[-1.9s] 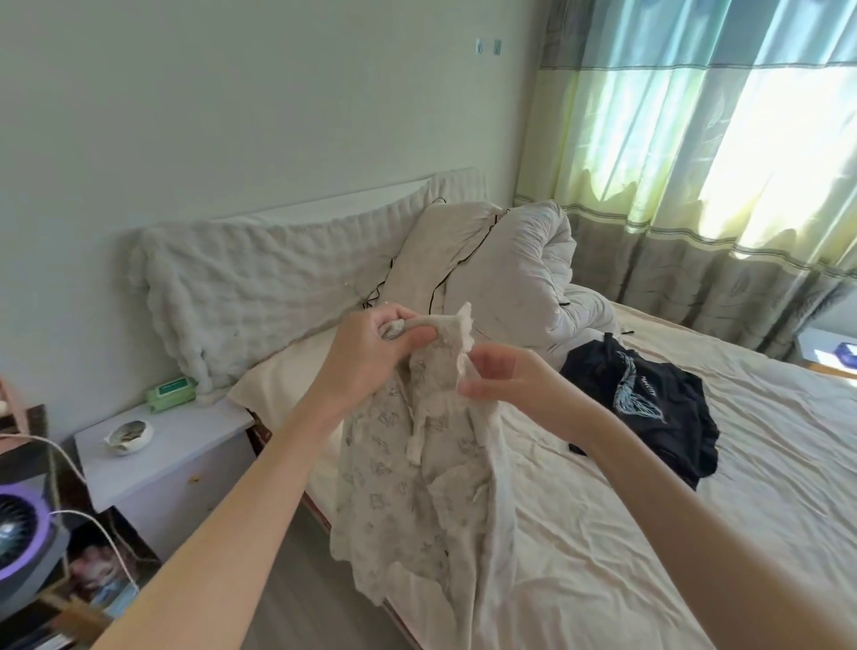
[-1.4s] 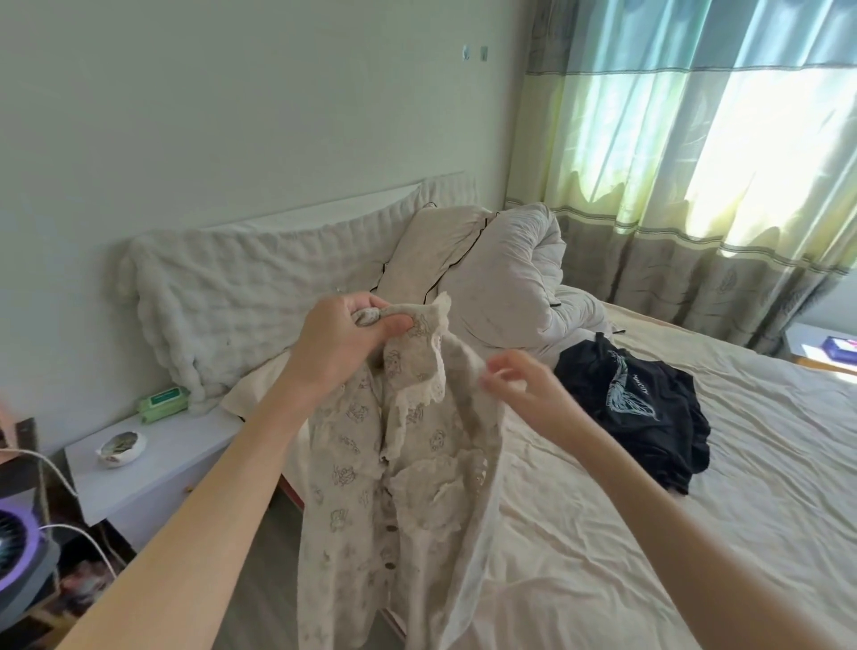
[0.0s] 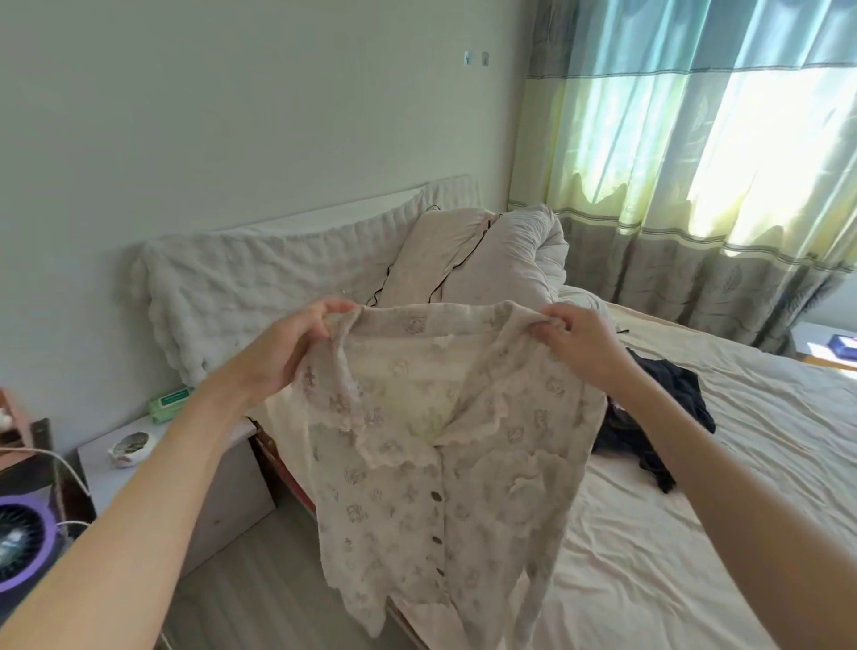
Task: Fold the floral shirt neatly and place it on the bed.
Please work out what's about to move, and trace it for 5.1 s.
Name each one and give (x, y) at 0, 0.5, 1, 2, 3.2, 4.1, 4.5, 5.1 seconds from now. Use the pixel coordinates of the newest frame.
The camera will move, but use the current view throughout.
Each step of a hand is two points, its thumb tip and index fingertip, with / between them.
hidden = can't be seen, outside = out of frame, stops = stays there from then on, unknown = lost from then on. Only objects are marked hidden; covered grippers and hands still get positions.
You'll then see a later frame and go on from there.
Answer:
cream floral button-up shirt: (442, 469) (469, 465) (477, 498) (479, 417) (456, 443) (433, 431) (422, 430) (417, 431)
left hand: (340, 333)/(369, 314) (366, 336)/(373, 338) (399, 351)/(402, 365) (413, 273)/(406, 274) (357, 426)/(355, 426) (321, 410)/(317, 408) (293, 426)/(292, 427) (262, 432)/(265, 419)
right hand: (528, 324)/(525, 329) (557, 306)/(551, 306) (599, 360)/(577, 348) (568, 273)/(565, 270) (398, 435)/(404, 426) (366, 450)/(359, 430) (345, 440)/(333, 429) (314, 468)/(306, 463)

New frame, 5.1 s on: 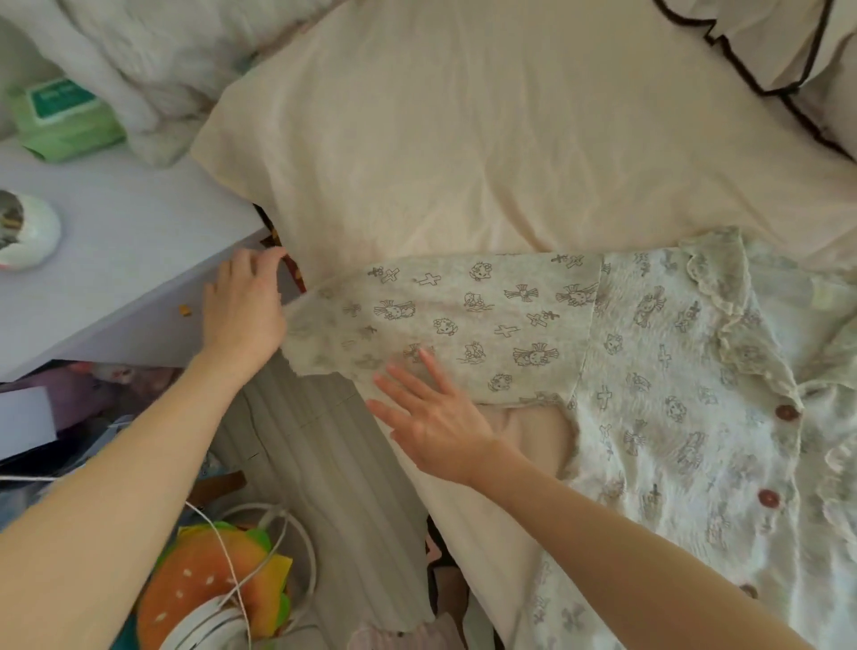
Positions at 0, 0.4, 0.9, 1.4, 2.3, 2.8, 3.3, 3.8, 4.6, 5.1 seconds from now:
cream floral button-up shirt: (710, 462) (809, 514) (771, 551) outside outside outside outside (835, 552) outside (855, 624)
left hand: (269, 293)/(273, 250) (421, 445)/(435, 406) (800, 595)/(832, 544) (792, 617)/(797, 564) outside outside outside outside (747, 589)/(738, 564) (594, 580)/(560, 557)
right hand: (396, 426)/(377, 396) (606, 504)/(595, 460) outside outside outside outside outside outside outside outside

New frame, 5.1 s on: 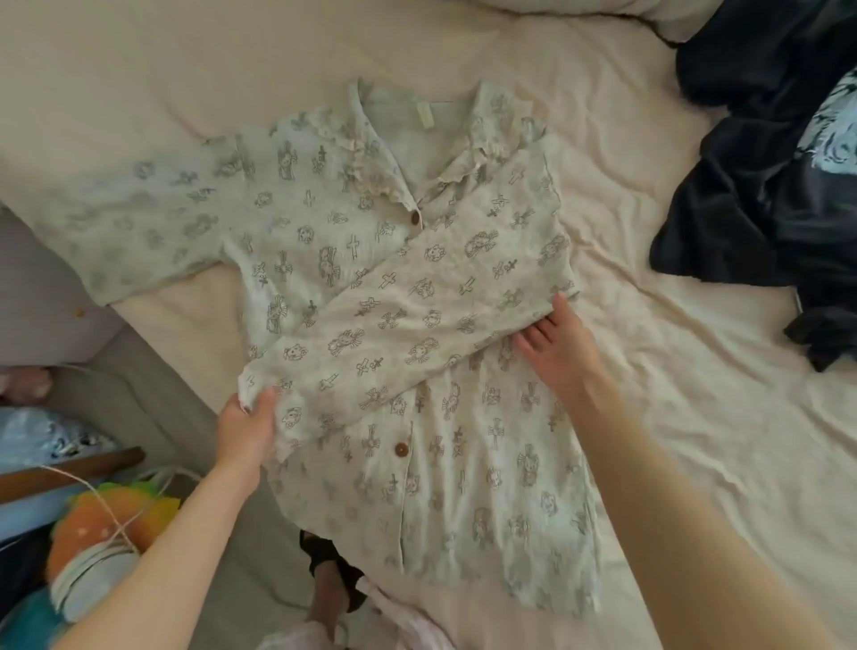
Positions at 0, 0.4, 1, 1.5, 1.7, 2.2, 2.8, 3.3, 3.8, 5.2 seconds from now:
cream floral button-up shirt: (408, 342) (407, 337) (393, 341) (358, 312) (323, 298) (263, 287) (395, 335) (406, 339) (412, 334) (378, 297)
left hand: (264, 383)/(258, 382) (262, 376)/(270, 375) (291, 422)/(285, 432) (142, 318)/(160, 321) (102, 274)/(129, 288) (33, 262)/(29, 254) (360, 370)/(365, 346) (288, 286)/(277, 282) (481, 415)/(490, 365) (248, 265)/(249, 242)
right hand: (545, 292)/(530, 296) (580, 272)/(562, 278) (458, 380)/(487, 369) (213, 314)/(221, 268) (173, 299)/(171, 250) (154, 265)/(178, 233) (475, 376)/(481, 363) (480, 404)/(476, 390) (557, 379)/(545, 399) (291, 114)/(324, 125)

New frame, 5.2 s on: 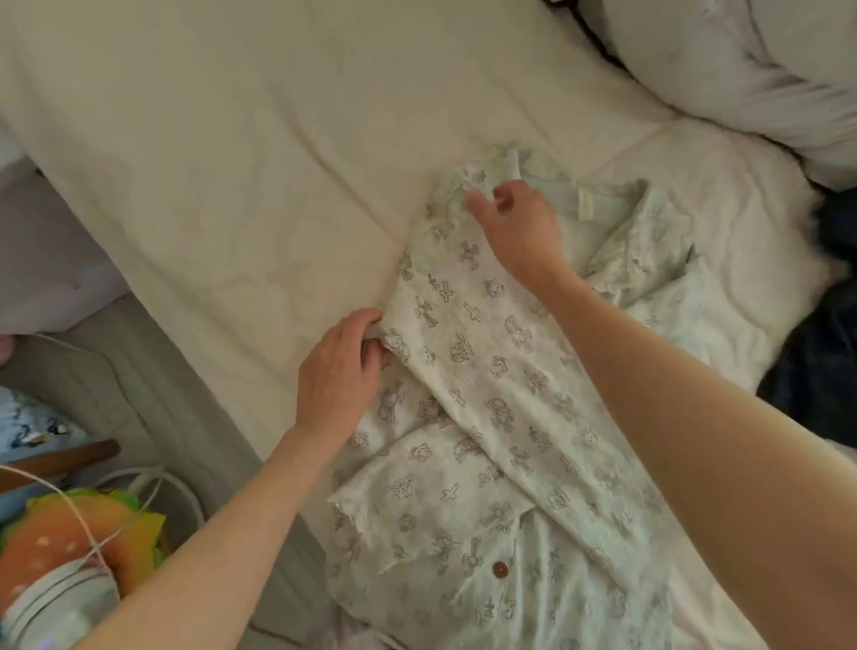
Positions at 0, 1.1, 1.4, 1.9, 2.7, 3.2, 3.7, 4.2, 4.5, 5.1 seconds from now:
cream floral button-up shirt: (516, 409) (510, 418) (498, 407) (516, 492) (513, 498) (514, 528) (553, 623) (592, 434) (560, 377) (549, 361)
left hand: (371, 339)/(374, 310) (344, 467)/(344, 449) (354, 614)/(350, 592) outside (366, 613)/(373, 611) outside outside (467, 290)/(443, 256) (407, 320)/(396, 290) (357, 424)/(349, 415)
right hand: (468, 188)/(484, 197) (514, 566)/(528, 517) outside/(655, 632) outside outside outside outside outside/(833, 377) (734, 396)/(715, 387) (718, 501)/(710, 488)

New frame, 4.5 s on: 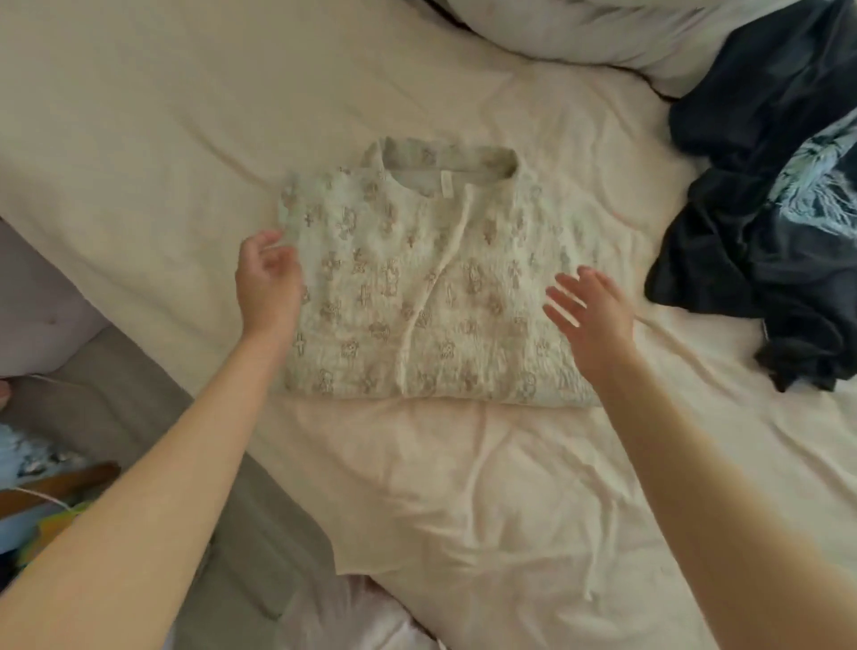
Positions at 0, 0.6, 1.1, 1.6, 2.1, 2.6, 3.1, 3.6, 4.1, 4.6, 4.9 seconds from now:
cream floral button-up shirt: (439, 288) (441, 283) (442, 325) (445, 327) (432, 318) (439, 324) (459, 332) (549, 336) (569, 345) (549, 348) (547, 345)
left hand: (290, 256)/(278, 235) (275, 359)/(270, 355) (281, 394)/(286, 405) (277, 289)/(288, 304) (239, 188)/(243, 197) (300, 350)/(276, 352) (338, 333)/(319, 323) (541, 413)/(541, 374) (489, 430)/(499, 380) (439, 475)/(484, 426) (459, 440)/(507, 394)
right hand: (581, 272)/(573, 273) (607, 376)/(606, 370) (518, 408)/(534, 375) (413, 362)/(419, 319) (424, 319)/(437, 274) (396, 404)/(406, 362) (468, 384)/(457, 378) (606, 397)/(593, 404) (649, 393)/(647, 392) (608, 455)/(607, 451) (600, 412)/(600, 427)

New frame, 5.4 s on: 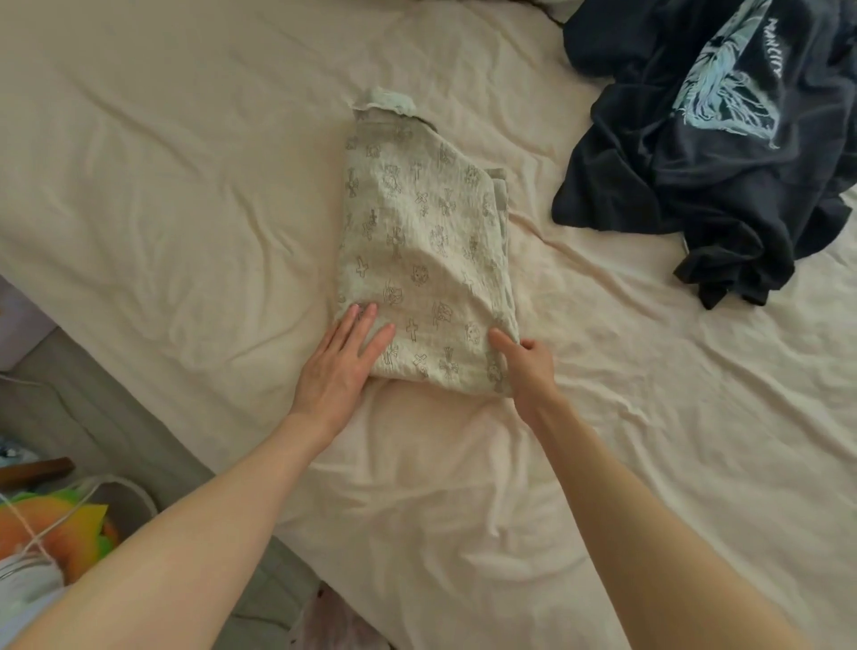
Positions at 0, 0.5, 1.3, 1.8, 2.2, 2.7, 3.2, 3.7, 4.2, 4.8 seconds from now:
cream floral button-up shirt: (426, 261) (425, 254) (414, 387) (414, 350) (422, 328) (411, 331) (412, 326) (413, 329) (423, 399) hidden
left hand: (336, 372)/(380, 327) (326, 369)/(348, 319) (335, 485)/(335, 488) (274, 327)/(307, 366) (416, 304)/(423, 260) (382, 295)/(376, 262) (369, 294)/(334, 241) (364, 302)/(352, 298) (332, 360)/(330, 341) outside
right hand: (489, 334)/(490, 346) (515, 313)/(513, 321) (494, 483)/(497, 481) (539, 333)/(511, 362) (470, 298)/(483, 260) (436, 334)/(451, 296) (504, 305)/(519, 301) (481, 328)/(485, 343) (527, 396)/(521, 376) unknown

